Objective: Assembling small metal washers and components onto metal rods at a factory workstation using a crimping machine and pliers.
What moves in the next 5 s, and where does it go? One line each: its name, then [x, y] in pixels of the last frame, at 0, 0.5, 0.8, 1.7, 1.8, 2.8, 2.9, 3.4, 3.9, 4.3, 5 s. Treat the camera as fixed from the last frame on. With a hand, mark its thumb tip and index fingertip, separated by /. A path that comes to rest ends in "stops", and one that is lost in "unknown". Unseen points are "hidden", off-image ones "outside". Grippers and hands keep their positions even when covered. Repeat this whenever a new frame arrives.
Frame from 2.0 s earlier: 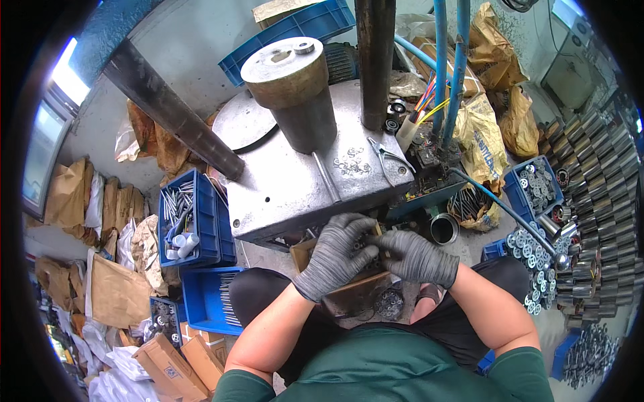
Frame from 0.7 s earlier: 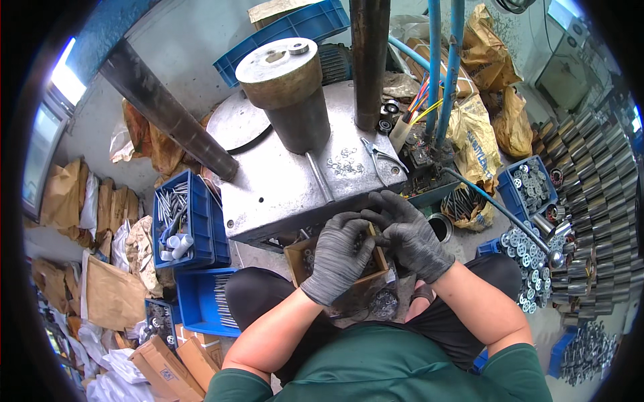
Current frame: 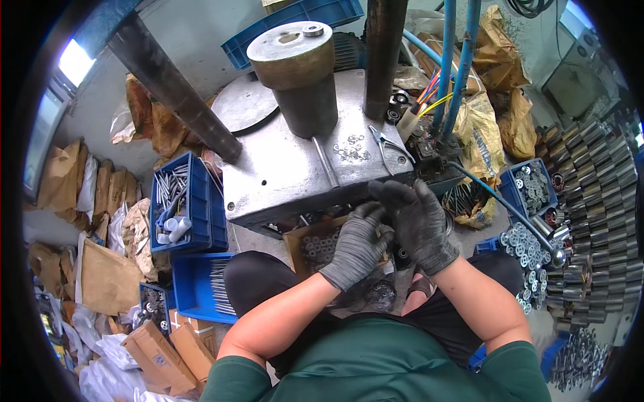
left hand: [387, 234]/[383, 213] [418, 262]/[407, 253] [414, 259]/[407, 251] [388, 242]/[385, 232] [378, 235]/[375, 223] [207, 261]/[205, 258] [211, 284]/[208, 283] [245, 296]/[236, 296] [218, 214]/[207, 199] [452, 286]/[464, 255] [489, 380]/[529, 317]
right hand: [420, 187]/[386, 185] [403, 191]/[409, 176] [406, 189]/[409, 177] [400, 174]/[400, 185] [404, 192]/[405, 203] [398, 257]/[384, 223] [392, 259]/[379, 221] [470, 215]/[473, 214] [494, 235]/[500, 227] [503, 271]/[501, 245] [513, 357]/[513, 314]

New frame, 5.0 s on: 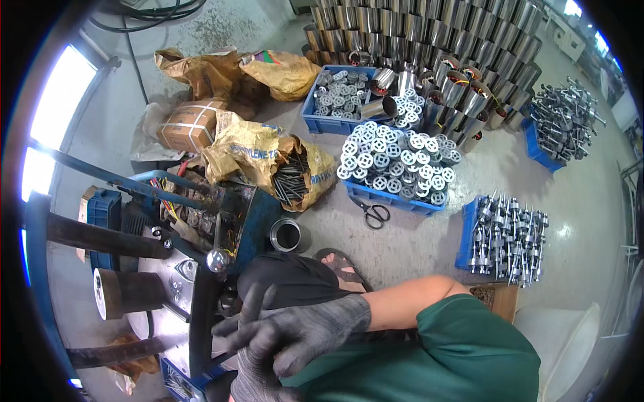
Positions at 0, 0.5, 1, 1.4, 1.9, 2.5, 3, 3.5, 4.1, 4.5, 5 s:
left hand: [305, 395]/[272, 322] outside/[242, 346] [184, 337]/[178, 331] [187, 326]/[182, 323] [189, 327]/[184, 327] [187, 332]/[183, 329] [187, 327]/[182, 328] [192, 317]/[188, 316] [188, 329]/[184, 328] stops
right hand: [277, 377]/[230, 347] [262, 390]/[207, 344] [341, 242]/[336, 237] [322, 214]/[317, 213] [309, 203]/[312, 202] [303, 193]/[307, 190] [316, 198]/[304, 170] [323, 170]/[324, 143] [317, 191]/[315, 165] [307, 191]/[300, 172] [313, 188]/[309, 182]

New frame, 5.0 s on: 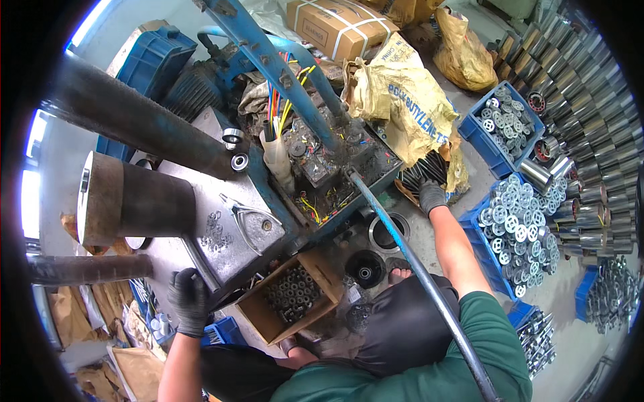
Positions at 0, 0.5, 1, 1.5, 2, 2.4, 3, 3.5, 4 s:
bunch of steel rods: hidden [412, 197] [431, 169] [437, 167] [482, 183] [422, 239] [124, 261] [144, 260] [155, 281]
left hand: [199, 279]/[194, 274] [199, 278]/[194, 272] [201, 277]/[196, 271] [198, 276]/[194, 271] [199, 269]/[193, 265] [204, 265]/[198, 255] [132, 288]/[129, 265] [133, 278]/[140, 253] [122, 304]/[122, 266]
right hand: [423, 189]/[423, 179] [422, 205]/[425, 197] [437, 174]/[441, 166] [435, 177]/[441, 168] [488, 172]/[487, 174] [445, 277]/[446, 253] [132, 278]/[122, 266] [149, 278]/[147, 265] [166, 287]/[157, 274]

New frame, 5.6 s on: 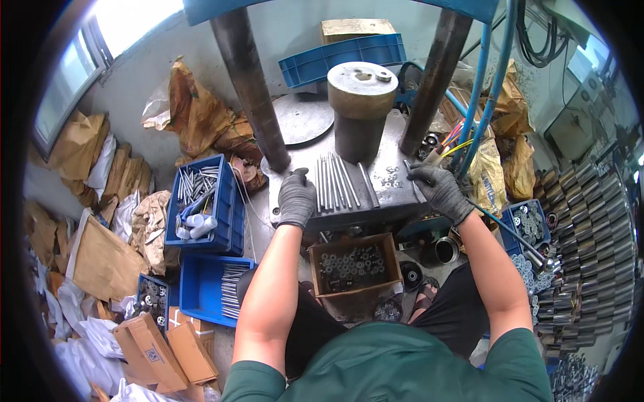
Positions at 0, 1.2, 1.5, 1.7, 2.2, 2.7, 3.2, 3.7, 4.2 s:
metal circlip pliers: [415, 179] [442, 173] [416, 187] [405, 181] [416, 174] [428, 170] [420, 190] [401, 205] [399, 204]
single steel rod: hidden [305, 170] [330, 172] [342, 175] [361, 184] [368, 181] [384, 189] [357, 188] [359, 189]
left hand: [312, 181]/[306, 171] [304, 168]/[306, 160] [338, 171]/[340, 163] [349, 175]/[352, 168] [368, 184]/[374, 178] [380, 189]/[382, 185] [400, 200]/[396, 200] [372, 190]/[371, 191] [373, 193]/[369, 192]
right hand: [415, 181]/[410, 175] [444, 173]/[434, 167] [414, 192]/[415, 185] [407, 186]/[410, 181] [413, 182]/[416, 176] [412, 187]/[411, 166] [404, 201]/[407, 179] [420, 219]/[410, 189] [422, 215]/[407, 192]

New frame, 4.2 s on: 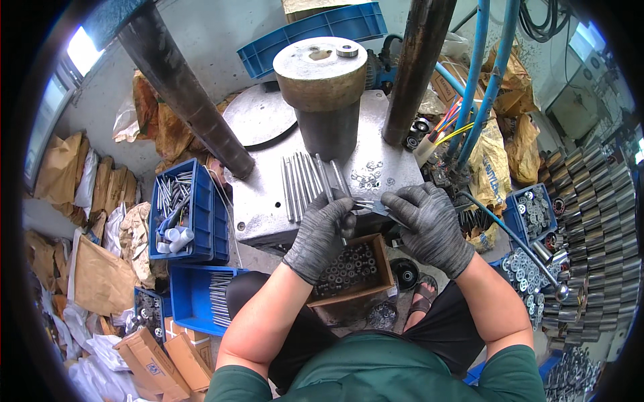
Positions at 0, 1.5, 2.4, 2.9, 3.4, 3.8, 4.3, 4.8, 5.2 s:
metal circlip pliers: [382, 210] [420, 212] [401, 225] [398, 227] [390, 226] [404, 217] [376, 217] [377, 221] [414, 194]
single steel rod: [330, 196] [374, 206] [378, 208] [380, 208] [377, 201] [342, 185] [328, 175] [325, 176] [335, 186]
left hand: [348, 200]/[344, 199] [360, 220]/[360, 203] [360, 213]/[375, 202] [356, 219]/[375, 203] [351, 217]/[375, 196] [324, 200]/[347, 175] [316, 190]/[333, 173] [312, 195]/[333, 175] [341, 209]/[346, 192]
right hand: [410, 225]/[389, 198] [421, 224]/[412, 206] [407, 242]/[394, 220] [404, 243]/[394, 221] [395, 238]/[387, 216] [402, 234]/[399, 222] [391, 219]/[382, 204] [392, 218]/[389, 211] [390, 208]/[393, 203]

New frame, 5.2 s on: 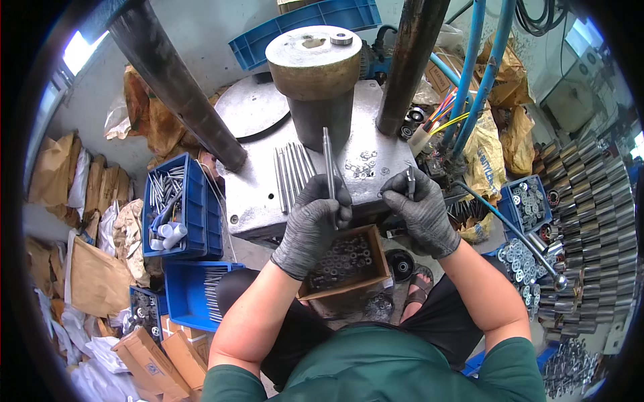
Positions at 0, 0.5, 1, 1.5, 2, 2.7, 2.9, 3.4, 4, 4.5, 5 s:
metal circlip pliers: [411, 184] [407, 191] [382, 200] [375, 202] [395, 187] [404, 212] [397, 222] [399, 223] [406, 199] [398, 191] [376, 198]
single steel rod: [330, 176] [350, 182] [321, 178] [322, 180] [336, 179] [366, 204] [370, 212] [367, 212] [313, 179] [244, 172] [236, 182]
left hand: [336, 199]/[340, 182] [361, 200]/[361, 201] [339, 189]/[339, 191] [339, 189]/[339, 191] [335, 189]/[340, 175] [349, 213]/[358, 195] [357, 215]/[366, 207] [357, 210]/[366, 213] [311, 197]/[312, 185] [244, 185]/[246, 172] [275, 182]/[266, 169]
right hand: [386, 198]/[389, 192] [384, 200]/[387, 193] [406, 215]/[389, 183] [400, 211]/[382, 189] [403, 204]/[396, 176] [415, 226]/[398, 201] [410, 237]/[393, 216] [412, 236]/[390, 214] [407, 236]/[394, 209] [404, 200]/[400, 188] [391, 201]/[383, 189]

